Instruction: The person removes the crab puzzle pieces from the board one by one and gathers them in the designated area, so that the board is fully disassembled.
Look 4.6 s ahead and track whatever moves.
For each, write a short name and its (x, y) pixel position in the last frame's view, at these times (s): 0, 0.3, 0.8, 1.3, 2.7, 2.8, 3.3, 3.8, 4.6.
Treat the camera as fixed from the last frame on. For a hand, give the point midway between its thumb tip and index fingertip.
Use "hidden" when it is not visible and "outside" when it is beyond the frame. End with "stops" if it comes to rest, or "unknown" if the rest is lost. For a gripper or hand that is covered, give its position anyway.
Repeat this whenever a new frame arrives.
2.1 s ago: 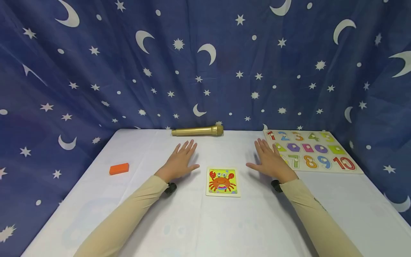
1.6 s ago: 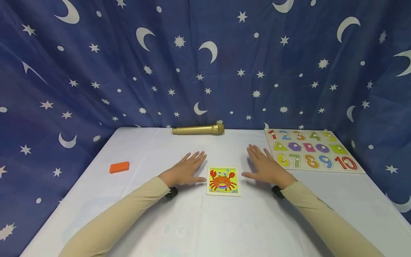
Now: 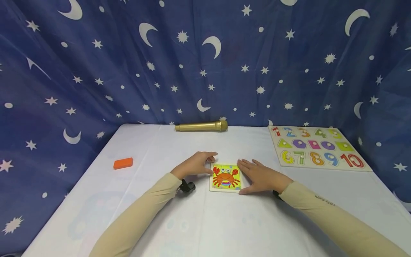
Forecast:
yellow puzzle piece with red crab claw: (217, 170) (217, 170) (217, 170) (217, 170) (217, 170) (217, 170) (217, 170) (217, 169) (213, 161)

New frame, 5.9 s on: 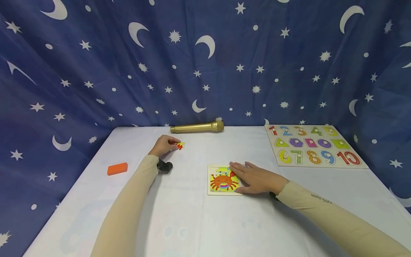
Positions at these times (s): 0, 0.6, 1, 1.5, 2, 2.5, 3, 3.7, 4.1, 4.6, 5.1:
left hand: (179, 145) (179, 145) (180, 143) (209, 158) (217, 169) (218, 171) stops

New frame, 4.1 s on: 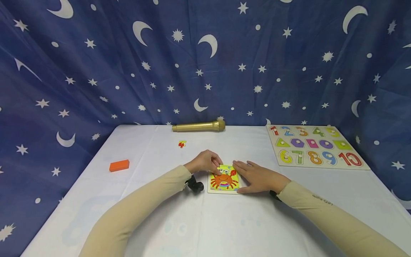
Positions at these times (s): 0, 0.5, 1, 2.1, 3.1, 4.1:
yellow puzzle piece with crab eyes: (224, 169) (224, 169) (224, 169) (193, 141) stops
left hand: (221, 170) (221, 170) (221, 169) (191, 141) (181, 144) (198, 144)

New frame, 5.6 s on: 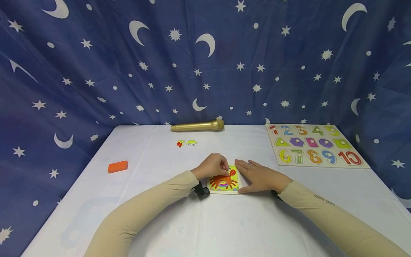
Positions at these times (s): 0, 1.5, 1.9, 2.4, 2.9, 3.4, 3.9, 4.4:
yellow puzzle piece with red crab claw: (232, 171) (232, 170) (229, 163) (203, 136) (202, 140) stops
left hand: (228, 174) (229, 170) (225, 161) (201, 136) (199, 140) (195, 142) (190, 143) (184, 143)

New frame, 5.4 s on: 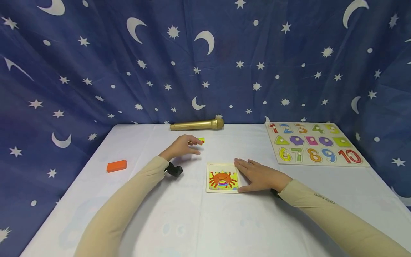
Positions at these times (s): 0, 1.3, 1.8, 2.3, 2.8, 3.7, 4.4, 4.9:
puzzle piece with orange crab legs: (214, 178) (214, 178) (214, 177) (214, 177) (215, 176) (214, 176) (196, 159) (176, 149)
left hand: (200, 149) (213, 180) (213, 179) (214, 176) (217, 177) (215, 176) (194, 160) (175, 148)

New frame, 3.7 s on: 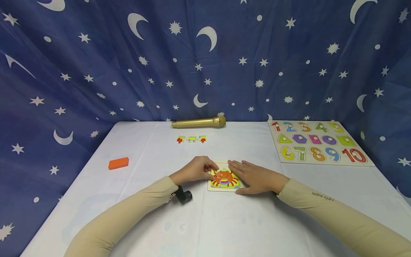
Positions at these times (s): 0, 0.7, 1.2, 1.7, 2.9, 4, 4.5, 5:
puzzle piece with orange crab legs: (216, 174) (197, 157) (178, 147) stops
left hand: (216, 175) (196, 158) (176, 146) (175, 147) (178, 138) (183, 137) (209, 162) (222, 174)

